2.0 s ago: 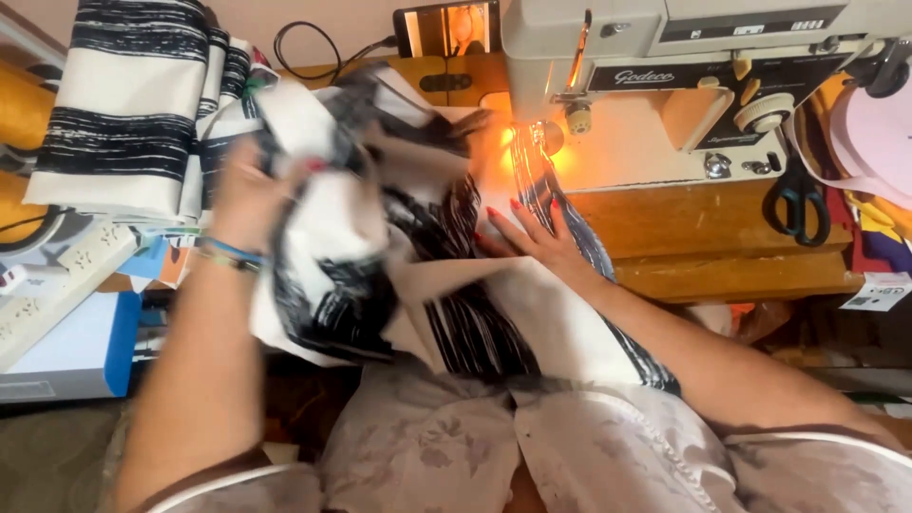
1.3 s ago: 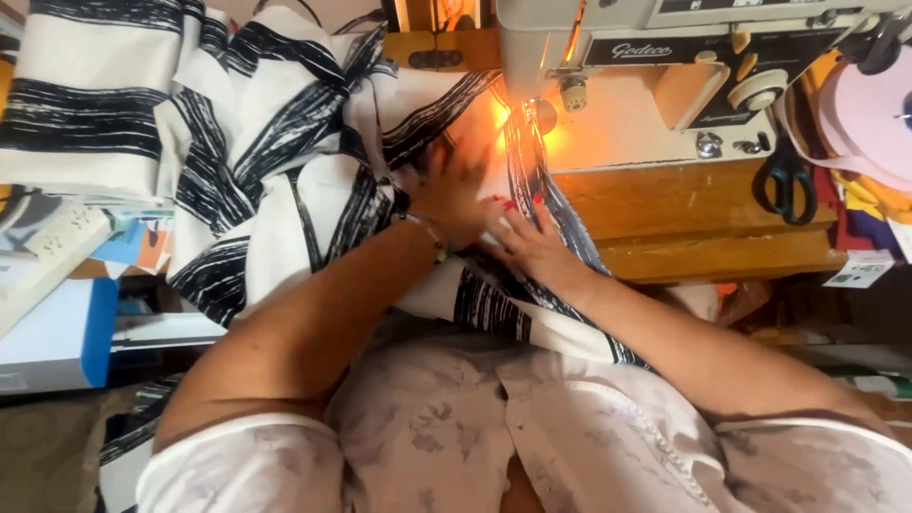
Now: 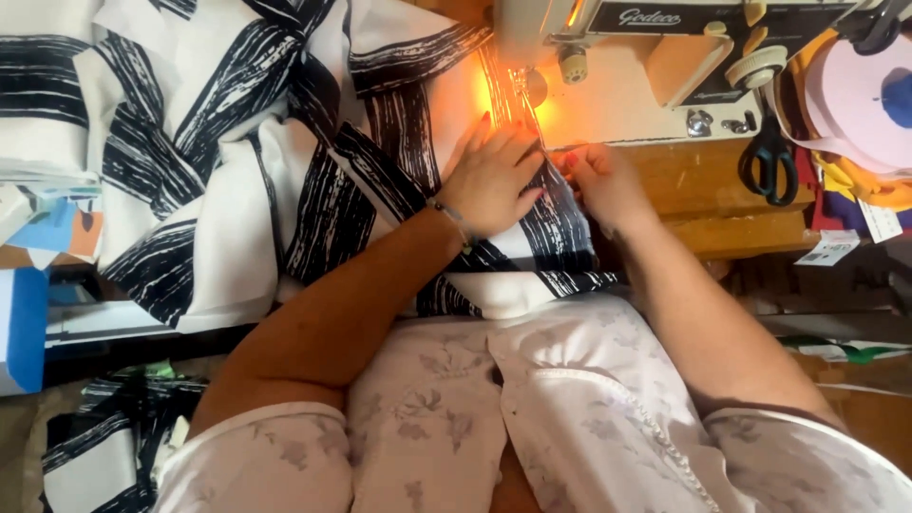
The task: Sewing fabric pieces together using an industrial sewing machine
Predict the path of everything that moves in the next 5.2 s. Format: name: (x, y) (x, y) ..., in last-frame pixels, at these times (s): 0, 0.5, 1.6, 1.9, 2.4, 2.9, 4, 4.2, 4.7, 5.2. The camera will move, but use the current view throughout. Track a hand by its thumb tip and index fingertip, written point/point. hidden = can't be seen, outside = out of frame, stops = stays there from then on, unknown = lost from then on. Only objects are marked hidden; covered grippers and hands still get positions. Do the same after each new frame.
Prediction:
left hand: (539, 194)/(542, 156) (550, 196)/(543, 188) (549, 205)/(539, 202) (546, 210)/(542, 205) (540, 181)/(542, 154) (539, 184)/(526, 119) (529, 195)/(529, 144) (541, 165)/(530, 161) (547, 181)/(532, 135) (547, 183)/(528, 143)
right hand: (569, 156)/(561, 166) (561, 163)/(563, 166) (562, 171)/(555, 189) (555, 176)/(549, 189) (547, 195)/(556, 195) (558, 197)/(563, 192) (554, 209)/(548, 200) (549, 207)/(551, 206) (550, 223)/(549, 210) (556, 217)/(566, 216)

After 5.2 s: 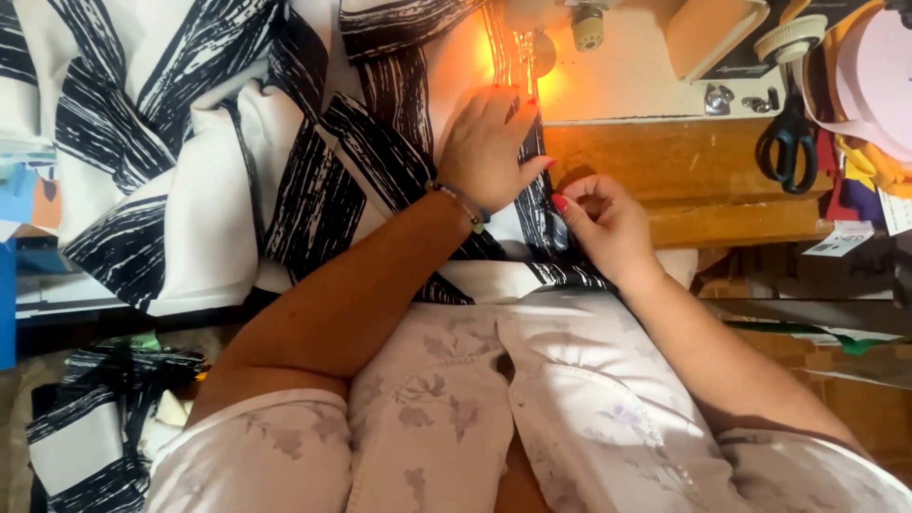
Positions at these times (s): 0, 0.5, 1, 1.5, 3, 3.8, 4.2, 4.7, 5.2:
left hand: (550, 164)/(532, 119) (549, 166)/(531, 115) (549, 166)/(531, 117) (546, 164)/(533, 113) (552, 171)/(546, 115) (545, 183)/(547, 117) (544, 182)/(542, 116) (542, 182)/(542, 115) (543, 173)/(543, 107)
right hand: (558, 201)/(568, 201) (546, 220)/(567, 207) (558, 219)/(565, 208) (556, 229)/(545, 200) (561, 212)/(553, 194) (643, 144)/(642, 139) stops

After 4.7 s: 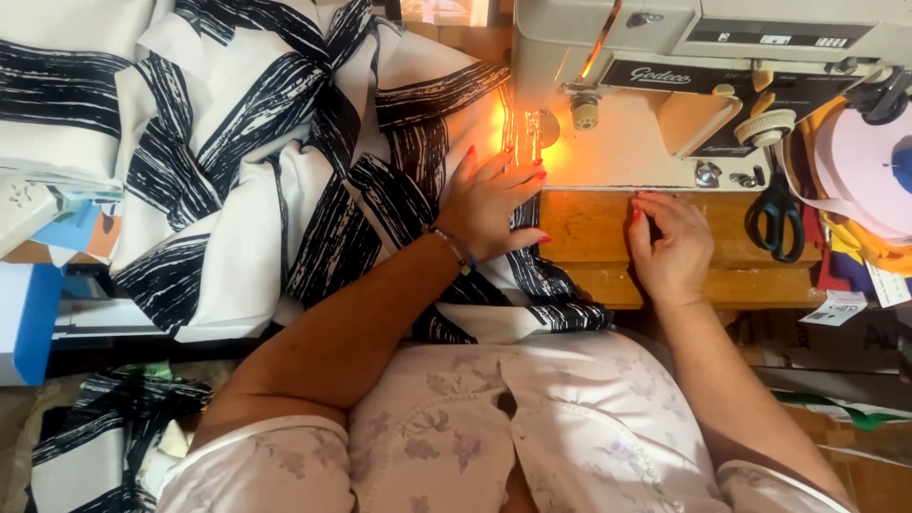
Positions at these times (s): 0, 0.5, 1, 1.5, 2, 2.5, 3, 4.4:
black-and-white striped fabric garment: (342, 177) (342, 175) (345, 171) (348, 169) (349, 166) (347, 164) (348, 159) (348, 150)
left hand: (543, 237)/(544, 179) (545, 229)/(546, 172) (551, 220)/(548, 163) (551, 206)/(546, 152) (554, 195)/(549, 143) (550, 187)/(533, 135) (555, 182)/(525, 133) (554, 154)/(520, 86)

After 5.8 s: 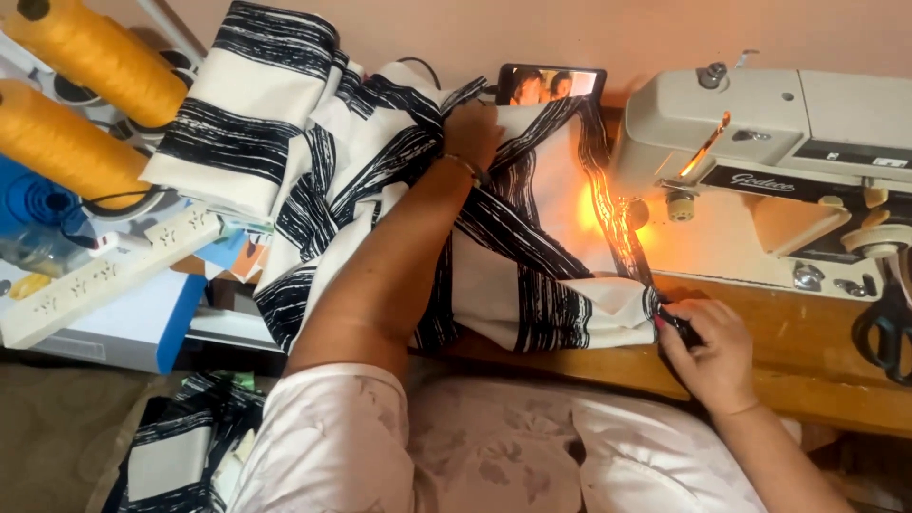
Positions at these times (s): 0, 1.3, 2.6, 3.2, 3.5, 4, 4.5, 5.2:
black-and-white striped fabric garment: (453, 221) (467, 213) (462, 252) (460, 231) (454, 227) (448, 234) (443, 233) (441, 230)
left hand: (503, 127)/(488, 126) (422, 95)/(416, 109) (589, 330)/(592, 320) (510, 298)/(531, 226) (558, 267)/(573, 225) (619, 289)/(622, 246) (623, 302)/(637, 290) (625, 306)/(631, 297)
right hand: (663, 322)/(665, 310) (666, 319)/(665, 309) (635, 408)/(629, 407) (633, 300)/(642, 278) (628, 299)/(644, 273) (644, 317)/(645, 301) (644, 332)/(640, 318) (633, 318)/(649, 309)

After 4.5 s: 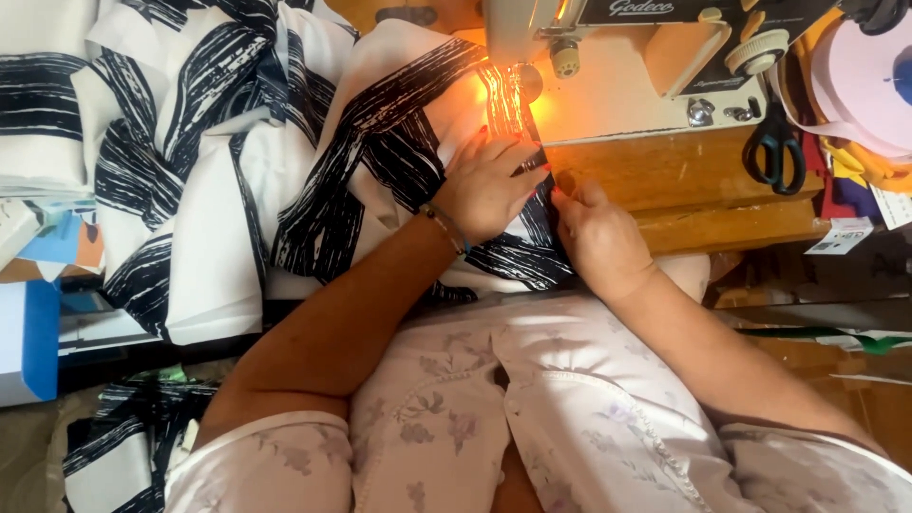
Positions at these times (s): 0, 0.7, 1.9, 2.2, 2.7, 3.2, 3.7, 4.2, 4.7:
left hand: (535, 188)/(546, 172) (538, 193)/(542, 182) (532, 202)/(524, 116) (532, 206)/(533, 130) (531, 208)/(536, 169) (526, 208)/(527, 157) (529, 209)/(533, 151) (565, 181)/(528, 115) (556, 186)/(514, 116)
right hand: (561, 214)/(555, 201) (549, 203)/(563, 189) (554, 212)/(551, 186) (555, 212)/(553, 184) (559, 218)/(549, 193) (554, 223)/(550, 203) (556, 235)/(547, 198) (559, 247)/(551, 211) (556, 250)/(551, 214)

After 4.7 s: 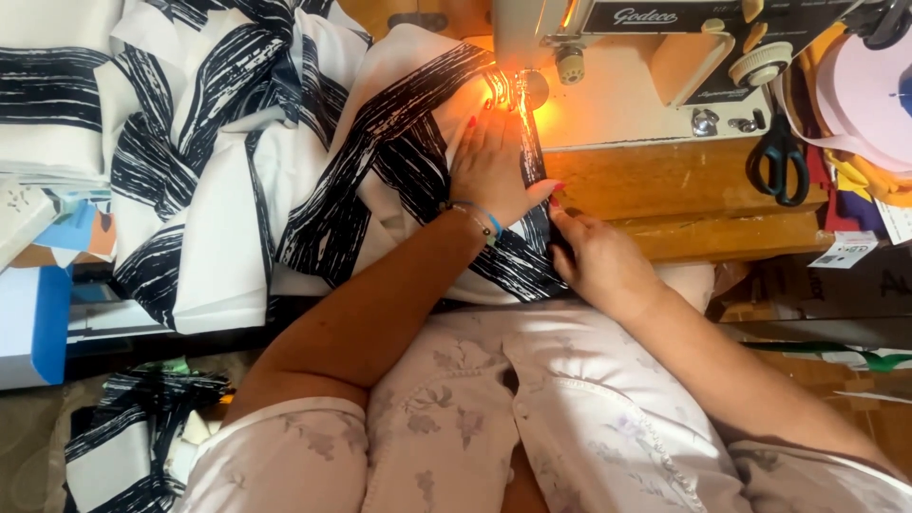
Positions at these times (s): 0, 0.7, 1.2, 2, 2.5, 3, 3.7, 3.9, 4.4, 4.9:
black-and-white striped fabric garment: (328, 162) (326, 160) (323, 158) (326, 155) (325, 154) (323, 156) (323, 155) (322, 153) (327, 149) (332, 144)
left hand: (556, 189)/(516, 119) (543, 183)/(508, 119) (539, 187)/(508, 118) (538, 190)/(506, 117) (537, 191)/(504, 117) (535, 190)/(504, 117) (535, 188)/(504, 112) (536, 184)/(505, 109) (535, 173)/(503, 105) (541, 164)/(502, 95)
right hand: (554, 252)/(550, 216) (526, 147)/(516, 132) (519, 158)/(511, 144) (516, 149)/(517, 147) (505, 146)/(517, 146) (512, 139)/(509, 136) (509, 136)/(510, 132) (511, 135)/(511, 133) (526, 128)/(509, 126) (541, 131)/(528, 125)

